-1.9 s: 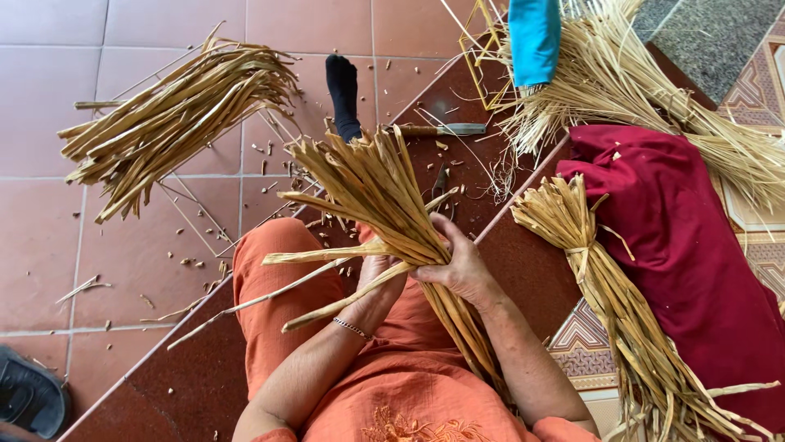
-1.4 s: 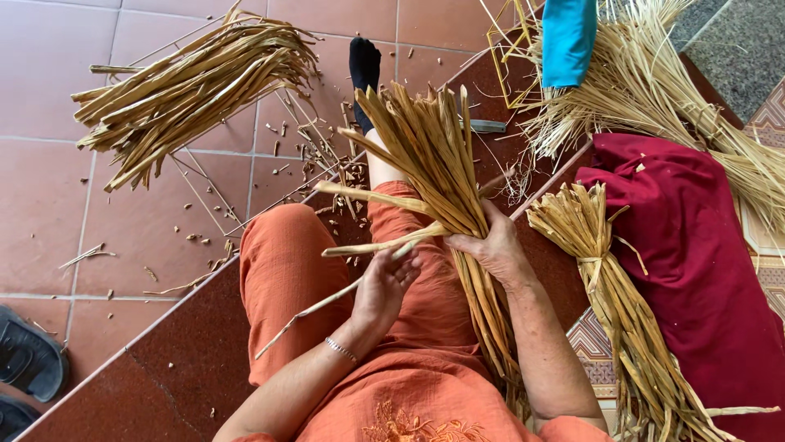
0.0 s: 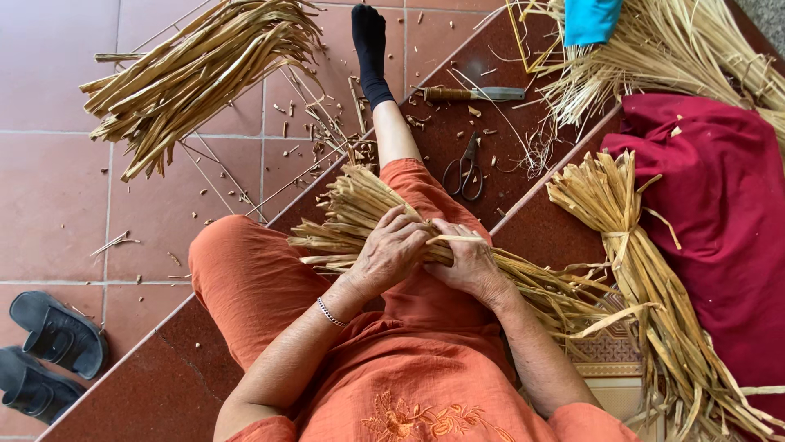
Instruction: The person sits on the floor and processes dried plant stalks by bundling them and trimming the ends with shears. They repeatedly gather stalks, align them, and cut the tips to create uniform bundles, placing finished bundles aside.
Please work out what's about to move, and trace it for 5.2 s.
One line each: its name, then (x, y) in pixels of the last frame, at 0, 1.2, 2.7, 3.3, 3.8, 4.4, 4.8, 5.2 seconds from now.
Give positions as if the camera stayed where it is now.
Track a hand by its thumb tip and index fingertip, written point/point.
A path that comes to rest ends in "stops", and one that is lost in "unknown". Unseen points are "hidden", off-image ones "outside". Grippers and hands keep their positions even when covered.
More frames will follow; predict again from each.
thick bundle of trimmed dried stalks: (448, 246) (476, 220) (523, 212) (515, 203) (515, 206) (516, 213) (514, 207) (517, 196)
left hand: (427, 247)/(430, 236) (462, 205)/(461, 198) (503, 209)/(484, 166) (504, 200)/(505, 179) (506, 198)/(505, 193) (506, 211)/(503, 205) (495, 199)/(494, 207) (503, 194)/(500, 201)
right hand: (427, 262)/(433, 215) (473, 216)/(474, 203) (519, 202)/(521, 191) (512, 199)/(510, 191) (508, 183)/(511, 196) (510, 193)/(517, 189) (521, 186)/(534, 197) (523, 160)/(517, 170)

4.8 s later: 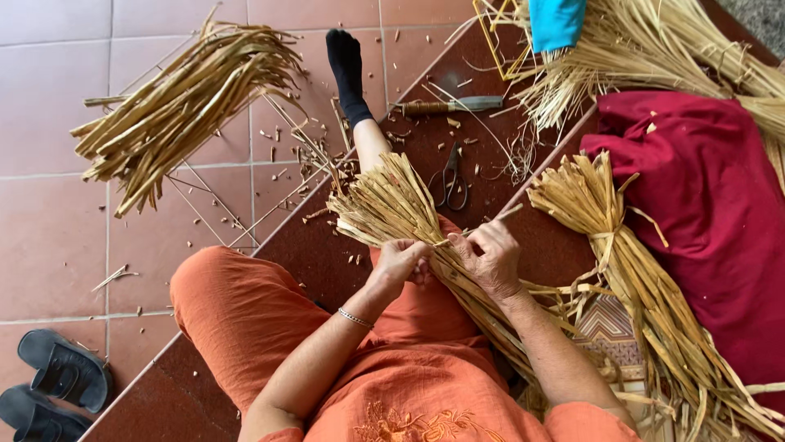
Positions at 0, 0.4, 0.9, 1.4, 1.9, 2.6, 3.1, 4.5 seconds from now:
thick bundle of trimmed dried stalks: (448, 258) (454, 241) (468, 238) (462, 235) (454, 230) (471, 256) (440, 259) (776, 325)
left hand: (426, 249)/(427, 258) (439, 240)/(436, 248) (451, 233)/(447, 249) (448, 246)/(437, 262) (436, 240)/(433, 257) (407, 229)/(418, 217) (351, 217)/(359, 204) (553, 265)/(560, 258)
right hand: (448, 235)/(470, 244) (453, 202)/(451, 210) (473, 173)/(459, 176) (461, 149)/(453, 151) (453, 191)/(466, 177) (462, 286)/(473, 239) (467, 323)/(470, 250) outside

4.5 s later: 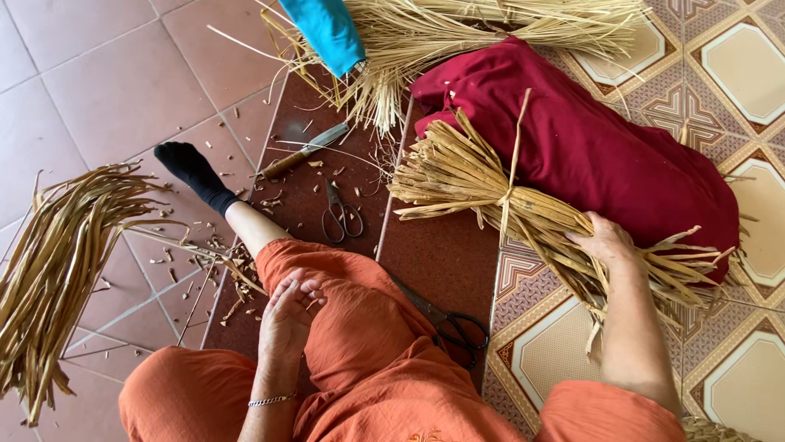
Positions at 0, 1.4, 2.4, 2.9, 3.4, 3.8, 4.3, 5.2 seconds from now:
thick bundle of trimmed dried stalks: (534, 215) (278, 154) stops
loose bundle of ragged dried stalks: (55, 270) (55, 270) (55, 270) (55, 270) outside outside outside outside
left hand: (290, 283)/(298, 271) outside outside outside outside outside outside outside
right hand: (552, 231)/(578, 204) (276, 184)/(272, 163) (72, 167)/(62, 155) (65, 170)/(59, 153) (110, 183)/(103, 166) (117, 181)/(110, 166) (117, 174)/(105, 163) (106, 174)/(94, 164)

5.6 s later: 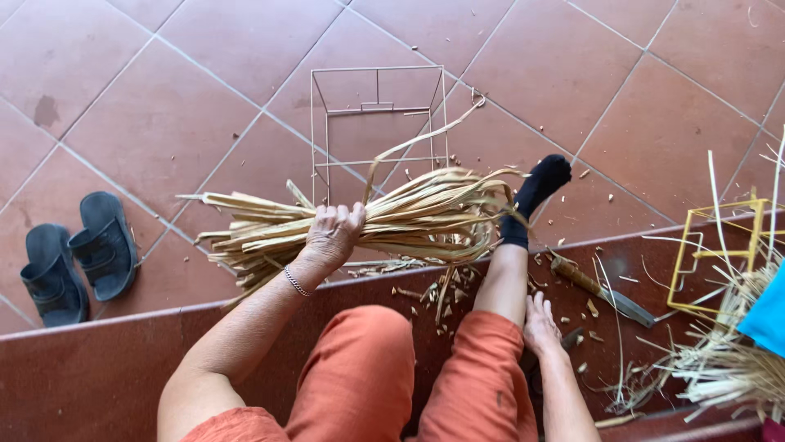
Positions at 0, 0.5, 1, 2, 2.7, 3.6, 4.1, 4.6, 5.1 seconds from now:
loose bundle of ragged dried stalks: (353, 226) (378, 208) (402, 320) (373, 340) (384, 384) (372, 420) outside outside outside
left hand: (351, 219)/(355, 209) (353, 288)/(342, 271) outside/(377, 423) (391, 399)/(371, 365) (393, 411)/(347, 385) (410, 441)/(337, 393) outside/(453, 433) outside/(430, 419) outside
right hand: (520, 313)/(521, 278) (517, 422)/(515, 401) outside/(444, 438) outside/(414, 425) outside/(425, 427) outside outside outside outside

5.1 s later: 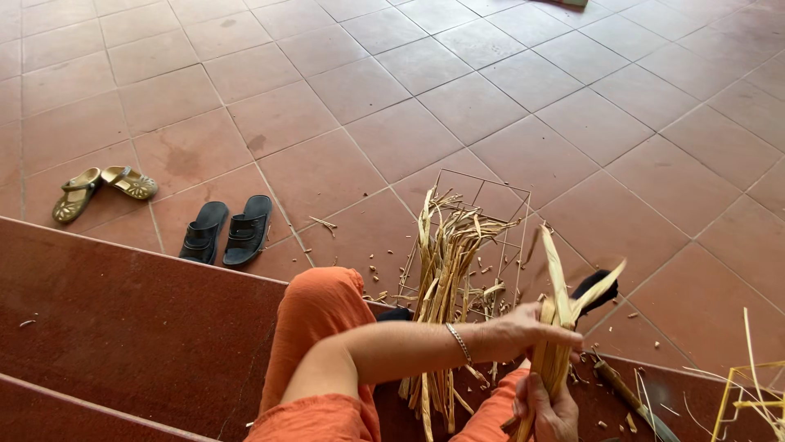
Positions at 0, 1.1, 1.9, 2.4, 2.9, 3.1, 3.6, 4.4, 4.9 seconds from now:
small handful of dried stalks: (554, 338) (534, 408) outside outside outside outside outside outside outside
left hand: (576, 338)/(577, 331) (523, 440)/(548, 420) outside outside outside outside outside outside outside
right hand: (536, 373)/(530, 353) outside outside outside outside outside outside outside outside

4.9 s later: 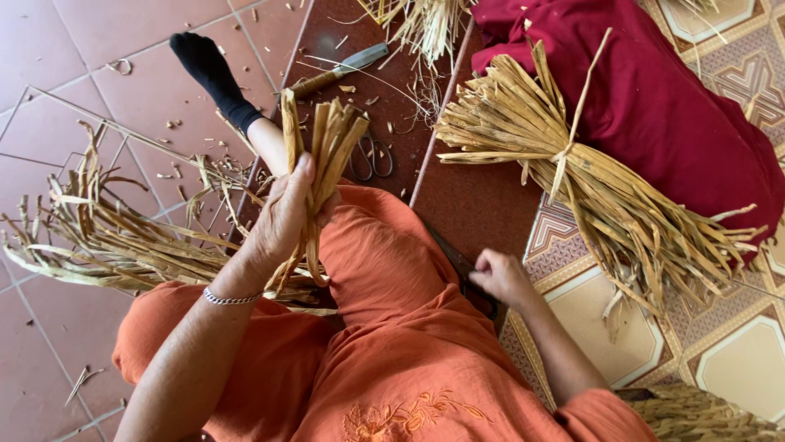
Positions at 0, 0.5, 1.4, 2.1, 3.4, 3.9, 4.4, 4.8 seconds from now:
small handful of dried stalks: (313, 190) (306, 160) (265, 179) (271, 170) (269, 172) (274, 168) stops
large black-handled shears: (464, 273) (461, 255) (370, 213) (329, 180) (319, 193) (328, 181) (320, 191) (326, 195)
left hand: (304, 156)/(333, 189) (322, 137)/(329, 139) (285, 157)/(292, 151) (291, 149)/(303, 154) (282, 140)/(270, 90) (286, 142)/(295, 124) (281, 136)/(290, 123) (275, 130)/(283, 113)
right hand: (473, 276)/(479, 273) (482, 282)/(484, 257) (411, 208)/(368, 180) (361, 181)/(332, 151) (354, 194)/(325, 171) (354, 178)/(332, 173) (358, 201)/(331, 192) (353, 195)/(334, 195)

